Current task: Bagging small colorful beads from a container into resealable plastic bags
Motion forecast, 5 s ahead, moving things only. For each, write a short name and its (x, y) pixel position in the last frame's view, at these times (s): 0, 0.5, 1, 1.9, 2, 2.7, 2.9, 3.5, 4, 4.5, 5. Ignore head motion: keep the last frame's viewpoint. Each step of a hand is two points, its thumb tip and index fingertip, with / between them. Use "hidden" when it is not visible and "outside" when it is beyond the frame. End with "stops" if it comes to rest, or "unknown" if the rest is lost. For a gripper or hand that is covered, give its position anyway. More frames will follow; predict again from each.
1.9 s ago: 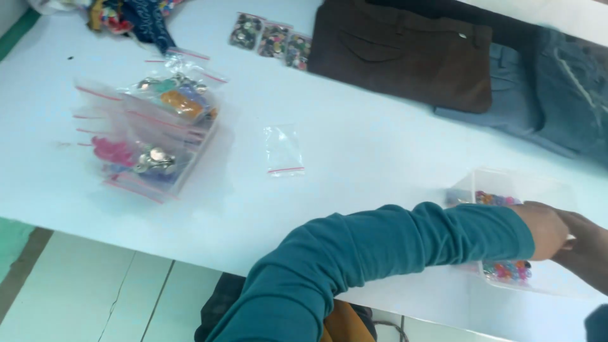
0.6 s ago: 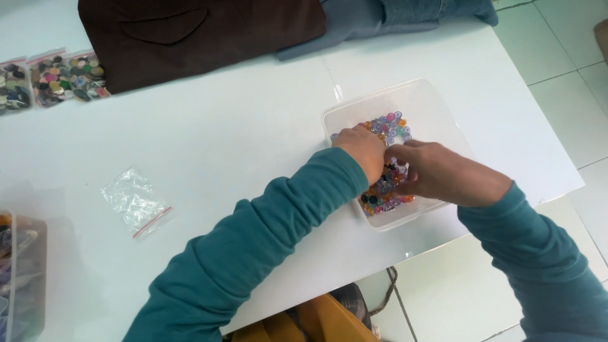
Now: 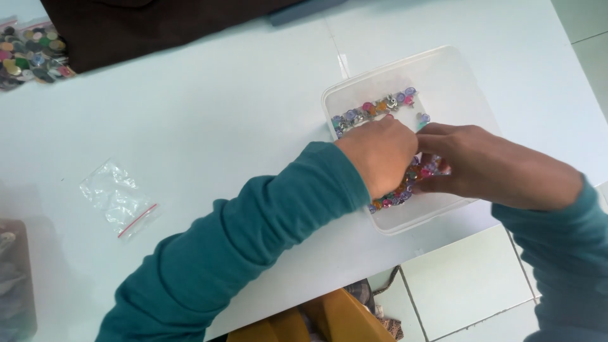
translucent purple bead: hidden hidden hidden hidden hidden hidden hidden (305, 146) (251, 161) (210, 172) (207, 170)
translucent purple bead: hidden hidden hidden hidden hidden hidden hidden (363, 173) (235, 173) (229, 163) (229, 163)
left hand: (393, 168)/(396, 166) (383, 188)/(389, 148) (384, 167)/(399, 151) (394, 151)/(394, 151) (394, 143)/(394, 156) (411, 137)/(406, 145) (401, 142)/(405, 147) (298, 149)/(289, 154) (207, 180)/(203, 179) (209, 178)/(199, 154) (390, 110)/(393, 119)
right hand: (416, 191)/(402, 164) (403, 189)/(394, 153) (429, 165)/(416, 142) (437, 158)/(421, 149) (436, 153)/(426, 147) (416, 153)/(419, 158) (421, 150)/(409, 151) (365, 179)/(357, 163) (244, 177)/(231, 167) (234, 172)/(221, 158) (427, 120)/(418, 115)

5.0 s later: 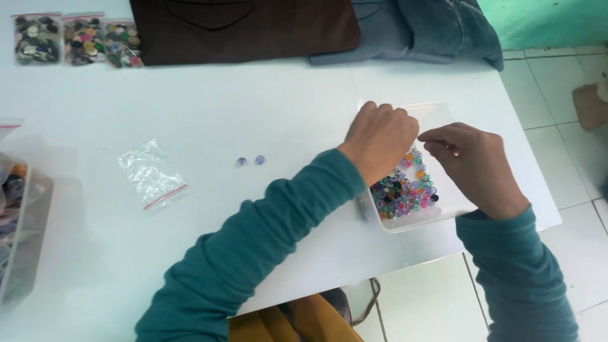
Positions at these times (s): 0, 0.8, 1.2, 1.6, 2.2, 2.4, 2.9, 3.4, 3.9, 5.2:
translucent purple bead: hidden hidden hidden (391, 125) (262, 178) stops
left hand: (398, 135)/(400, 143) (400, 141)/(398, 147) (407, 138)/(407, 143) (344, 107)/(345, 112) (242, 184)/(236, 173) (242, 184)/(237, 173) (308, 158)/(309, 146) (401, 148)/(401, 153) (397, 146)/(397, 153) (237, 202)/(234, 189)
right hand: (427, 145)/(421, 140) (421, 152)/(422, 151) (423, 150)/(424, 148) (391, 128)/(399, 117) (267, 183)/(268, 171) (268, 181)/(267, 170) (350, 167)/(345, 155) (413, 159)/(415, 157) (410, 161)/(411, 160) (285, 199)/(287, 192)

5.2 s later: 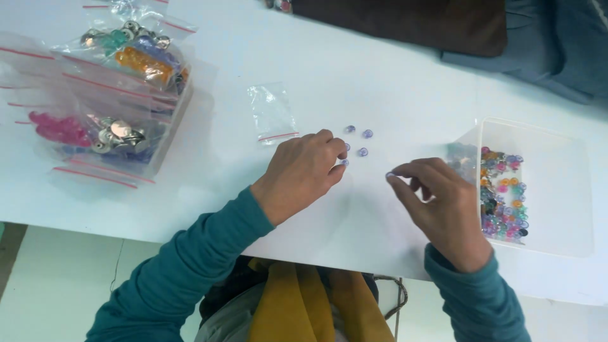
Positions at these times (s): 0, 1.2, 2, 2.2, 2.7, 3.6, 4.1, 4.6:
translucent purple bead: (389, 175) (357, 168) stops
translucent purple bead: hidden hidden hidden hidden (506, 175) (350, 186) stops
left hand: (339, 167)/(339, 154) (459, 174)/(454, 173) (497, 185)/(491, 192) (500, 185)/(495, 189) (485, 163)/(478, 163) (329, 186)/(327, 173) (471, 177)/(477, 179) (475, 173)/(475, 185)
right hand: (390, 180)/(394, 173) (491, 189)/(498, 178) (499, 205)/(507, 212) (507, 204)/(510, 215) (510, 182)/(515, 174) (356, 192)/(359, 183) (509, 196)/(514, 185) (504, 196)/(505, 190)

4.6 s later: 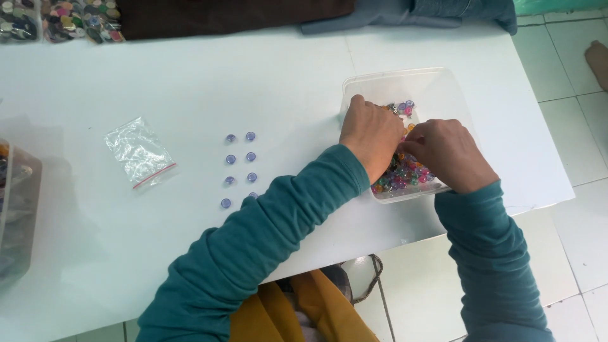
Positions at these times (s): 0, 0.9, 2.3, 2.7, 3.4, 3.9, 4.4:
small clear zip bag with red seal: (140, 153) (140, 153) (140, 153) (140, 153) (147, 156) (198, 137) (221, 121)
left hand: (372, 137)/(376, 149) (377, 142)/(378, 152) (220, 230)/(220, 229) (203, 226)/(207, 215) (164, 187)/(157, 182) (198, 142)/(190, 145) (213, 122)/(201, 134)
right hand: (408, 148)/(409, 141) (404, 146)/(404, 138) (255, 226)/(257, 216) (253, 221)/(249, 209) (176, 172)/(177, 169) (209, 132)/(201, 128) (236, 126)/(229, 121)

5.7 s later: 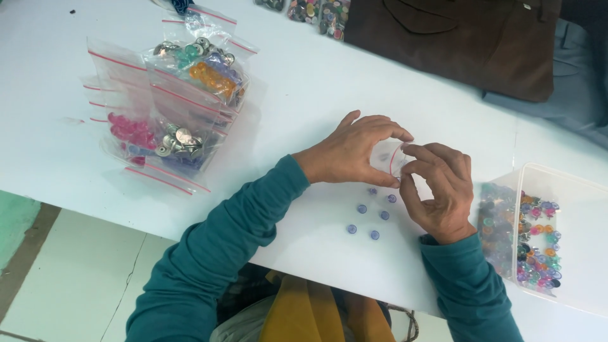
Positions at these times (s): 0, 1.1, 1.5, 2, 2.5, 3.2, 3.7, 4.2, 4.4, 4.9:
small clear zip bag with red seal: (389, 158) (390, 146) (392, 149) (391, 150) (392, 154) (389, 142) (389, 146) (390, 150) stops
translucent purple bead: (382, 176) (382, 176) (382, 176) (382, 176) (383, 175) (385, 173) (403, 163) (406, 158) (375, 147) hidden
translucent purple bead: (398, 181) (398, 181) (398, 181) (398, 181) (398, 181) hidden hidden hidden (410, 163) (378, 155)
left hand: (401, 186)/(408, 140) (397, 174)/(402, 132) (397, 177)/(403, 134) (396, 177)/(403, 135) (397, 180)/(405, 138) (393, 169)/(401, 126) (393, 172)/(401, 131) (394, 178)/(404, 137) stops
right hand: (407, 169)/(404, 172) (393, 160)/(392, 158) (418, 152)/(418, 142) (411, 159)/(413, 148) (416, 156)/(418, 144) (388, 179)/(386, 166) (400, 167)/(401, 156) (405, 162)/(407, 149) (404, 162)/(406, 149) (412, 157)/(414, 145)

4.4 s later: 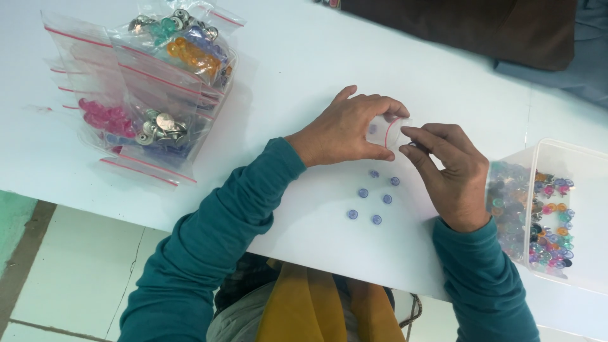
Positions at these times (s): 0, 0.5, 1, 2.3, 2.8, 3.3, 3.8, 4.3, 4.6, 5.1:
small clear zip bag with red seal: (389, 132) (391, 135) (387, 122) (392, 139) (393, 141) (388, 132) (387, 133) (392, 143) stops
translucent purple bead: (411, 144) (376, 137) hidden hidden hidden hidden hidden hidden hidden hidden
translucent purple bead: (363, 193) (363, 193) (363, 193) (363, 193) (363, 193) (363, 193) (372, 193) (414, 155) (406, 156) hidden
translucent purple bead: (387, 199) (387, 199) (387, 199) (387, 199) (387, 199) (387, 199) hidden hidden hidden (408, 153)
left hand: (394, 160)/(405, 117) (395, 163)/(406, 120) (389, 151)/(398, 111) (396, 165)/(406, 126) (395, 168)/(406, 126) (390, 158)/(399, 120) (390, 159)/(401, 117) (393, 171)/(404, 131) stops
right hand: (405, 144)/(406, 129) (414, 138)/(415, 125) (401, 189)/(395, 164) (409, 157)/(413, 139) (420, 149)/(424, 139) (388, 207)/(375, 179) (372, 198)/(362, 186) (412, 161)/(413, 147) stops

